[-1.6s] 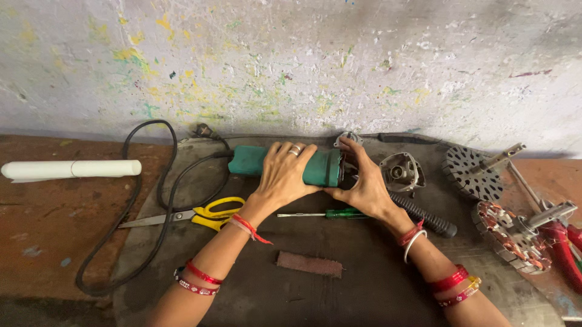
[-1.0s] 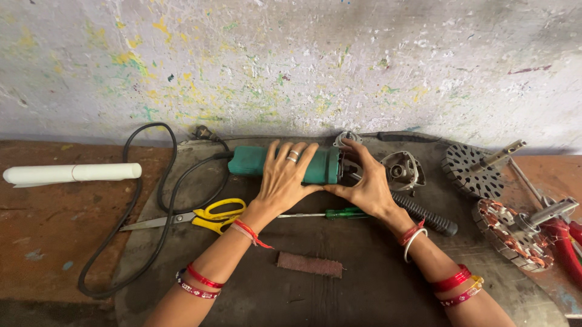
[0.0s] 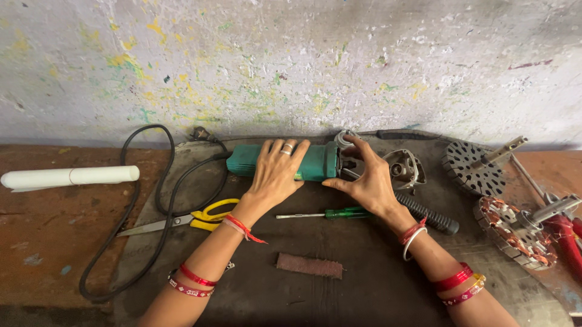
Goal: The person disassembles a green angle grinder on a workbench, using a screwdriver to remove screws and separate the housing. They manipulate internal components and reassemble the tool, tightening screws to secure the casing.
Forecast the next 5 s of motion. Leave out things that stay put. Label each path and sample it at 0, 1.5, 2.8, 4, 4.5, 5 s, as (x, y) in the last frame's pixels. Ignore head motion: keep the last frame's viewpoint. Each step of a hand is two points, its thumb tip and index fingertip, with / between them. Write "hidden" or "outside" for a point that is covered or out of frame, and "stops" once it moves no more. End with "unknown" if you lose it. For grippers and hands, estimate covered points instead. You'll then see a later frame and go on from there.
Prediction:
hammer with black ribbed grip: (399, 198) (399, 198) (399, 198) (384, 191) (376, 199) (375, 193)
left hand: (301, 181)/(306, 141) (300, 182)/(303, 142) (302, 181)/(306, 141) (298, 179)/(297, 141) (286, 181)/(290, 143) (291, 179)/(291, 144)
right hand: (326, 184)/(347, 136) (337, 190)/(343, 139) (342, 165)/(343, 140) (348, 187)/(352, 160) (338, 194)/(337, 183) (338, 188)/(340, 176)

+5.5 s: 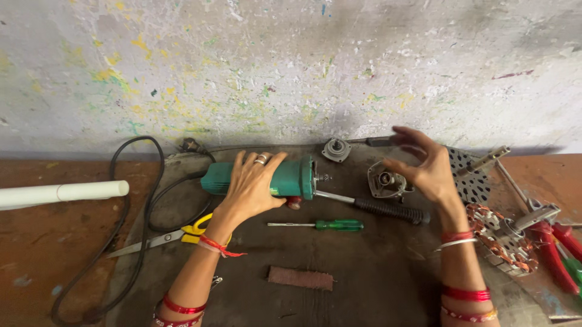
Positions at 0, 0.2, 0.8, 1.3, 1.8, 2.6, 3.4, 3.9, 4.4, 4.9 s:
silver metal gear housing: (388, 180) (388, 179) (384, 178) (367, 170) (334, 175) (331, 176) stops
left hand: (287, 201)/(282, 152) (292, 203)/(283, 154) (306, 200)/(296, 152) (303, 202)/(295, 154) (305, 202)/(295, 153) (307, 201)/(294, 153) (306, 202)/(293, 154) (306, 203)/(293, 155) (305, 202)/(292, 156) (302, 207)/(291, 158)
right hand: (384, 166)/(394, 131) (395, 205)/(389, 144) (383, 200)/(388, 153) (362, 192)/(370, 146) (318, 197)/(327, 153) (319, 199)/(329, 147) (316, 204)/(322, 150) (318, 201)/(324, 150) (325, 196)/(329, 148) (322, 197)/(330, 152)

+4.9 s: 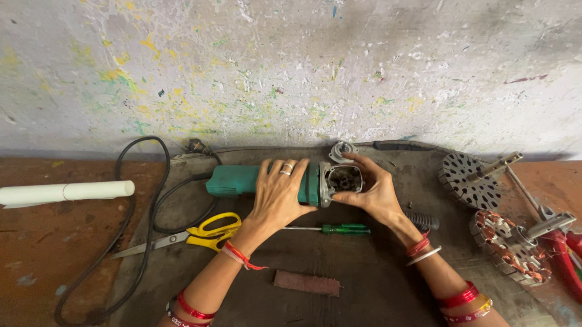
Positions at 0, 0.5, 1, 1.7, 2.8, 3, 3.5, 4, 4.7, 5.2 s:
right hand: (335, 200)/(343, 154) (336, 198)/(342, 157) (333, 200)/(340, 157) (330, 207)/(335, 157) (324, 206)/(331, 156) (325, 210)/(328, 165) (323, 206)/(327, 165) (324, 211)/(325, 164) (323, 211)/(327, 158) (332, 205)/(336, 158)

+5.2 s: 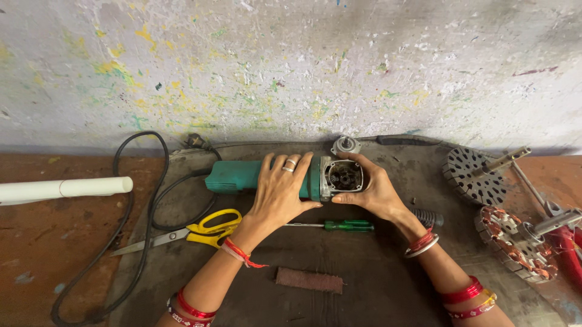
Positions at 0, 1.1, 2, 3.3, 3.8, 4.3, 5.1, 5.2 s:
green-handled screwdriver: (326, 225) (326, 225) (326, 225) (327, 227) (348, 237) (428, 163) (422, 175) (424, 174)
left hand: (319, 205)/(308, 152) (324, 206)/(308, 154) (320, 205)/(314, 153) (319, 206)/(314, 151) (326, 207)/(311, 153) (325, 205)/(319, 155) stops
right hand: (333, 203)/(338, 154) (333, 204)/(339, 161) (331, 201)/(339, 158) (370, 235)/(357, 228) (353, 249)/(352, 231) (429, 158)/(419, 164) (414, 166)/(415, 165) (414, 168)/(415, 166)

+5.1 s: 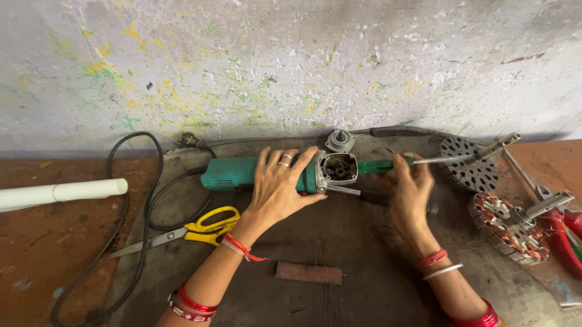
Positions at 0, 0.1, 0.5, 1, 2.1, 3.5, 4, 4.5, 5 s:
green-handled screwdriver: (414, 163) (415, 161) (411, 161) (413, 161) (441, 161) (377, 162) (393, 158) (389, 153) (373, 156)
right hand: (406, 154)/(407, 153) (406, 156)/(407, 154) (396, 156)/(398, 156) (404, 154)/(405, 153) (423, 153)/(423, 153) (363, 156)/(370, 149) (368, 157)/(372, 151) (361, 155)/(367, 148) (361, 152)/(368, 147)

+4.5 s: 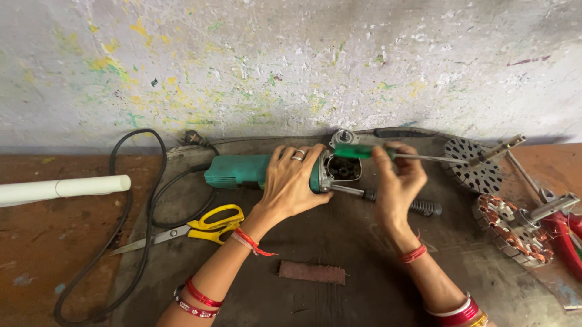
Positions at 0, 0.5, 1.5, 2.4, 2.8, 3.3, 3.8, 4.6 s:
green-handled screwdriver: (397, 154) (381, 157) (424, 163) (415, 158) (401, 167) (373, 171) (379, 172) (376, 164)
left hand: (329, 194)/(320, 145) (328, 196)/(319, 145) (330, 195)/(322, 148) (330, 202)/(323, 145) (324, 203)/(320, 145) (293, 203)/(293, 146) (295, 198)/(294, 153) (281, 182)/(293, 155)
right hand: (368, 156)/(374, 149) (369, 153)/(375, 148) (417, 153)/(417, 152) (403, 153)/(401, 153) (396, 164)/(387, 159) (349, 185)/(356, 160) (350, 185)/(357, 164) (352, 160)/(355, 166)

